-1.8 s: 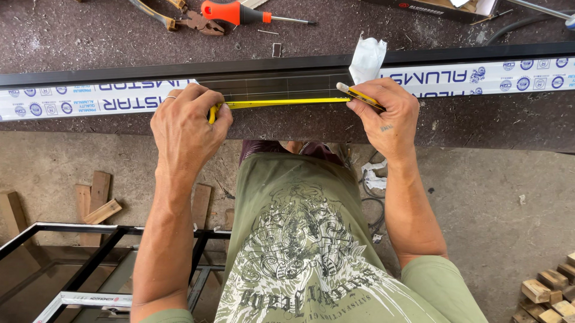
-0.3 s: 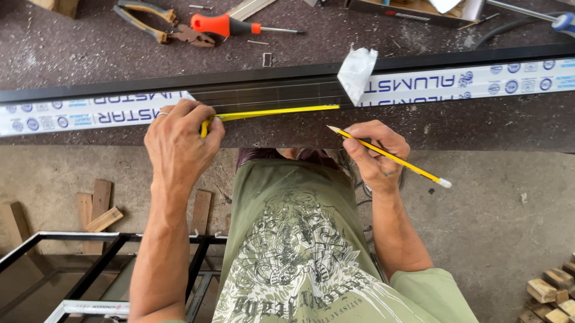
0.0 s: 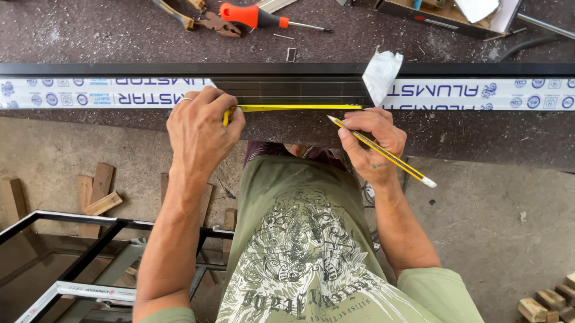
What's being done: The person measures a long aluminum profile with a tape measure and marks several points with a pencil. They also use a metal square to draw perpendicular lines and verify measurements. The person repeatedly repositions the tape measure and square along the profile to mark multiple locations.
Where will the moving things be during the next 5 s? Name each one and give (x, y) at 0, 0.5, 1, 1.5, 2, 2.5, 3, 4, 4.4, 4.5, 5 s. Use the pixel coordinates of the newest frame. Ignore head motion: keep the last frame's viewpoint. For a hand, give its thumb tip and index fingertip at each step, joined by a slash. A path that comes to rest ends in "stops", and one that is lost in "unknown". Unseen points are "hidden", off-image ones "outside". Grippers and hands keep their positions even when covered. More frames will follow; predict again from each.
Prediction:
yellow tape measure: (270, 108) (273, 108) (273, 109) (276, 109) (277, 110) (275, 109) (274, 110) (275, 110) (275, 111) (274, 110) (286, 101)
yellow pencil with white eraser: (382, 151) (376, 147) (378, 147) (378, 158) (377, 161) (370, 159) (352, 156) (372, 169) (403, 150) (397, 147) (395, 138)
right hand: (342, 128)/(349, 123) (339, 123)/(345, 119) (341, 124)/(347, 119) (339, 133)/(346, 129) (339, 135)/(347, 133) (333, 133)/(342, 130) (315, 131)/(322, 127) (345, 142)/(351, 138) (377, 121)/(391, 111) (367, 120)/(383, 108) (361, 111)/(374, 94)

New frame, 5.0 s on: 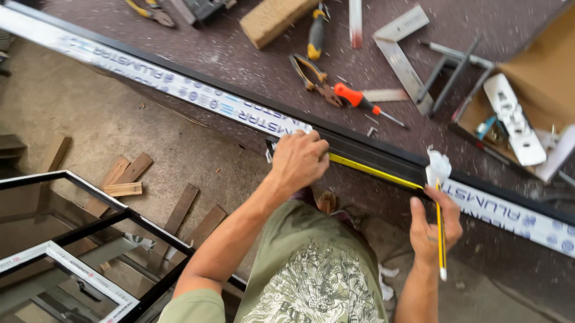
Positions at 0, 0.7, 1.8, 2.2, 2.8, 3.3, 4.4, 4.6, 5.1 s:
yellow tape measure: (359, 167) (272, 58) outside outside outside outside stops
yellow pencil with white eraser: (441, 231) (306, 107) outside outside outside outside stops
left hand: (326, 155)/(319, 154) (266, 85)/(271, 86) (218, 17)/(234, 17) (221, 26)/(237, 25) (226, 27)/(240, 26) (230, 26)/(246, 24) (233, 18)/(253, 20) (234, 18)/(252, 20) (230, 23)/(245, 24)
right hand: (416, 199)/(432, 189) (286, 96)/(296, 71) outside outside outside outside outside stops

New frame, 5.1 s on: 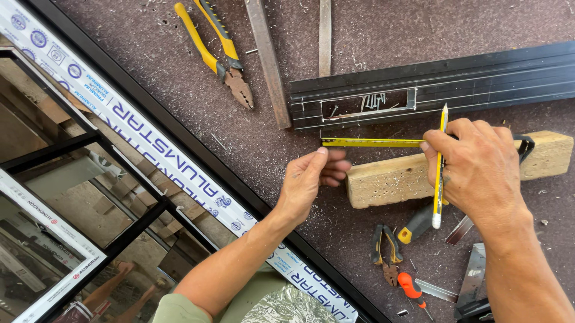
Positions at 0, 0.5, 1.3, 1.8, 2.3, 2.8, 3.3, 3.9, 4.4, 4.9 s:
yellow tape measure: (382, 143) (366, 144) (362, 128) (364, 124) stops
yellow pencil with white eraser: (441, 166) (429, 171) (418, 155) (418, 146) stops
left hand: (324, 151)/(342, 156) (305, 139)/(299, 122) (305, 122)/(303, 106) (306, 125)/(304, 112) stops
right hand: (427, 146)/(430, 144) (413, 147)/(418, 147) (408, 133)/(418, 135) (408, 127)/(422, 132) (408, 125)/(419, 128) stops

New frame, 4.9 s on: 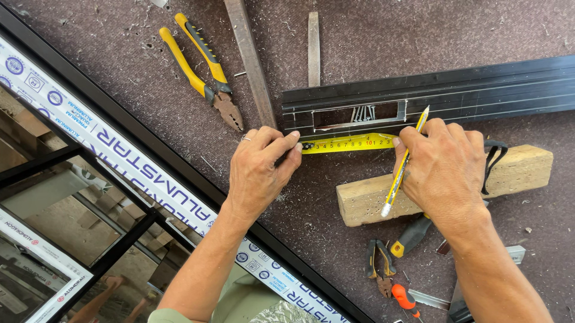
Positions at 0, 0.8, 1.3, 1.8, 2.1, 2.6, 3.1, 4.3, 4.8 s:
yellow tape measure: (356, 143) (356, 144) (355, 143) (354, 143) (354, 143) (355, 227) outside outside outside
yellow pencil with white eraser: (405, 161) (400, 162) (396, 160) (396, 159) (395, 159) (397, 282) outside outside outside
left hand: (299, 147)/(297, 137) (297, 148)/(296, 137) (297, 147)/(295, 137) (298, 147)/(295, 137) (296, 148)/(293, 137) (284, 208)/(284, 180) outside outside outside
right hand: (397, 143)/(408, 144) (395, 143)/(405, 146) (393, 142)/(404, 146) (393, 141)/(404, 145) (392, 143)/(402, 145) (390, 253)/(391, 250) outside outside outside

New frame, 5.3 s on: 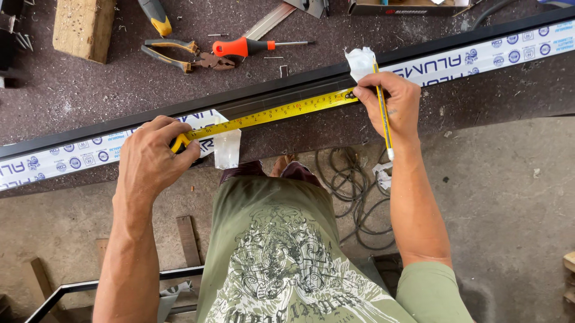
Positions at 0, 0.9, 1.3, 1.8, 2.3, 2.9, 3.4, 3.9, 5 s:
yellow pencil with white eraser: (384, 110) (389, 134) (383, 134) (375, 135) (370, 134) (404, 135) (386, 132) (383, 132) (420, 155)
right hand: (356, 88)/(362, 84) (347, 118)/(353, 115) (342, 116)/(348, 110) (334, 119)/(340, 113) (330, 118)/(334, 112) (357, 118)/(361, 115) (344, 115)/(350, 110) (342, 115)/(347, 111) (404, 138)/(385, 142)

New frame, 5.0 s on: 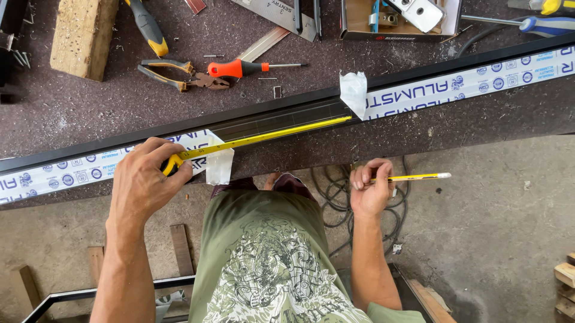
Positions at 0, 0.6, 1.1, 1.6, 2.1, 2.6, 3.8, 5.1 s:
yellow pencil with white eraser: (409, 178) (371, 129) (385, 132) (375, 136) (367, 141) (439, 147) (386, 137) (377, 139)
right hand: (393, 161)/(376, 164) (351, 124)/(355, 114) (350, 122)/(355, 114) (351, 121)/(352, 113) (348, 124)/(351, 115) (392, 127)/(382, 122) (351, 126)/(359, 117) (350, 122)/(356, 117)

